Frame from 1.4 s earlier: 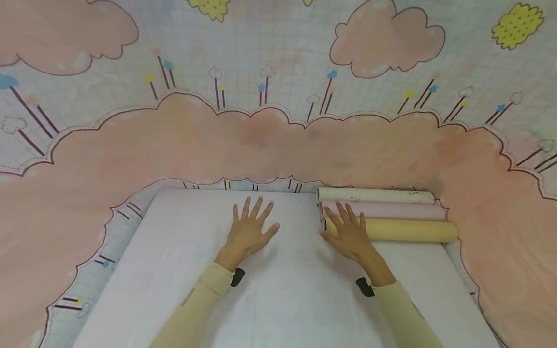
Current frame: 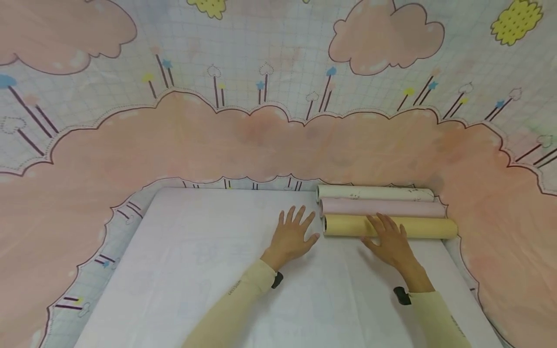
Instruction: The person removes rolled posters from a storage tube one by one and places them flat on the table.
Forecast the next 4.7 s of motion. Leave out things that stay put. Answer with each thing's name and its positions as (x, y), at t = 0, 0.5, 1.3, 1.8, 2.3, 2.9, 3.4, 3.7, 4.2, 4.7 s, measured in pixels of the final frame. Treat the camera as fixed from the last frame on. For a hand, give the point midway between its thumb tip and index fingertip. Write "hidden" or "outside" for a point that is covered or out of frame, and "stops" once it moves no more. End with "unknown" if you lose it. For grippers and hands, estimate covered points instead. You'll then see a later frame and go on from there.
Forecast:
yellow cardboard tube: (392, 227) (392, 227) (391, 232) (390, 235) (388, 237) (378, 238) (358, 239) (345, 241) (335, 242) (333, 240)
left hand: (311, 223) (325, 225) (336, 230) (339, 232) (336, 232) (316, 234) (294, 237) (283, 240) (274, 240) (265, 234)
right hand: (359, 227) (366, 229) (375, 232) (378, 235) (377, 237) (362, 238) (340, 241) (329, 242) (320, 241) (310, 237)

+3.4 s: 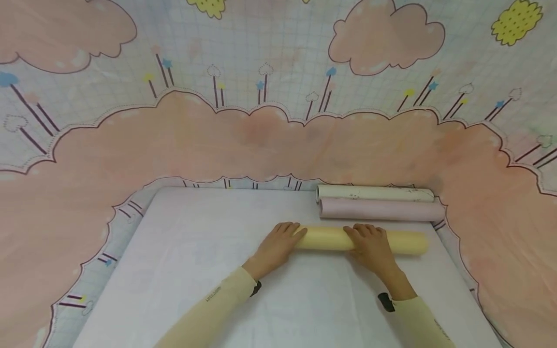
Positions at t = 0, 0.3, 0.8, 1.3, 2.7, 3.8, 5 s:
yellow cardboard tube: (358, 240) (345, 242) (335, 242) stops
left hand: (294, 237) (282, 240) (274, 240) (265, 235) (259, 232) (259, 235) (250, 236)
right hand: (340, 241) (329, 242) (320, 242) (310, 238) (283, 235) (283, 237) (292, 239)

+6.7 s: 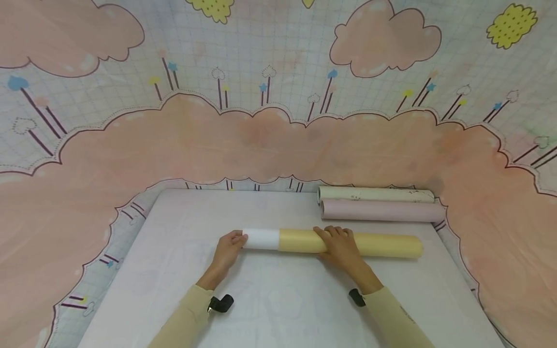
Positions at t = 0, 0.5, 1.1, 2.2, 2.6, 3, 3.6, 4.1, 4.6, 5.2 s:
yellow cardboard tube: (352, 244) (356, 243) (365, 244) (380, 243) (385, 242) (394, 240) (396, 232) stops
World Champions poster: (261, 240) (262, 238) (263, 239) (266, 237) (264, 236) (256, 234) (256, 235) (253, 231) (253, 220) (266, 227)
left hand: (242, 235) (238, 233) (234, 234) (223, 233) (212, 231) (201, 232) (200, 232) (197, 227) (200, 221) (213, 234)
right hand: (310, 241) (314, 241) (322, 241) (337, 240) (345, 239) (353, 235) (354, 229) (343, 228) (317, 227) (295, 227)

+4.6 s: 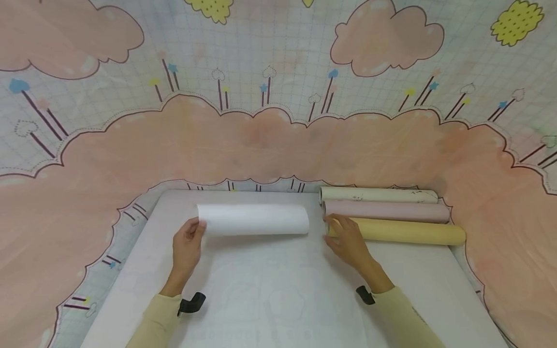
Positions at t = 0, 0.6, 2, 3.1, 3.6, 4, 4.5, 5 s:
World Champions poster: (253, 220) (267, 228) (262, 253) (261, 247) (264, 242) (262, 234) (267, 236) (275, 238)
left hand: (201, 221) (214, 234) (245, 257) (232, 255) (227, 238) (223, 226) (227, 228) (243, 231)
right hand: (318, 227) (296, 228) (291, 256) (294, 237) (304, 236) (307, 235) (304, 240) (298, 239)

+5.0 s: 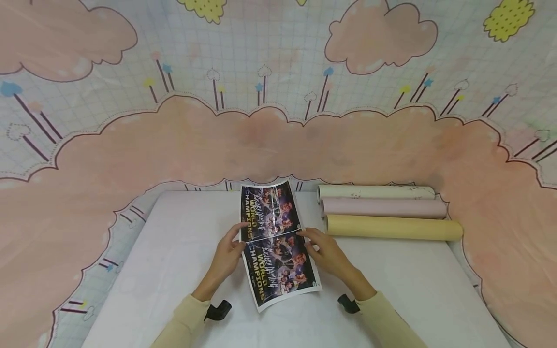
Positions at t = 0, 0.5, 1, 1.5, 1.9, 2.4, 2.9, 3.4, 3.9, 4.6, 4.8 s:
World Champions poster: (273, 238) (278, 239) (281, 237) (283, 236) (283, 235) (272, 224) (261, 214) (268, 216) (274, 228) (277, 248) (281, 248)
left hand: (241, 231) (244, 234) (241, 233) (242, 231) (242, 231) (231, 229) (224, 225) (224, 223) (195, 215) (218, 236) (221, 237)
right hand: (296, 238) (306, 227) (315, 223) (320, 222) (318, 225) (319, 224) (305, 242) (314, 236) (324, 235) (330, 239) (333, 241)

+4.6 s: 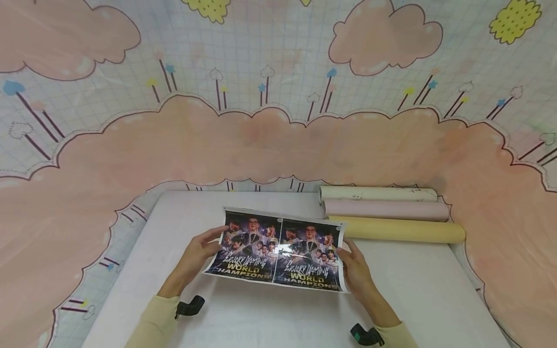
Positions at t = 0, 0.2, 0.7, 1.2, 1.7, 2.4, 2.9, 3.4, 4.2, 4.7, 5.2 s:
World Champions poster: (278, 249) (282, 250) (287, 254) (303, 259) (329, 263) (365, 269) (386, 273) (393, 271) stops
left hand: (219, 236) (223, 237) (228, 242) (245, 250) (271, 254) (309, 260) (331, 263) (341, 262) (325, 254) (292, 247) (283, 229)
right hand: (331, 241) (335, 243) (332, 252) (345, 253) (368, 257) (400, 262) (418, 263) (425, 265) (411, 251) (386, 234) (365, 216)

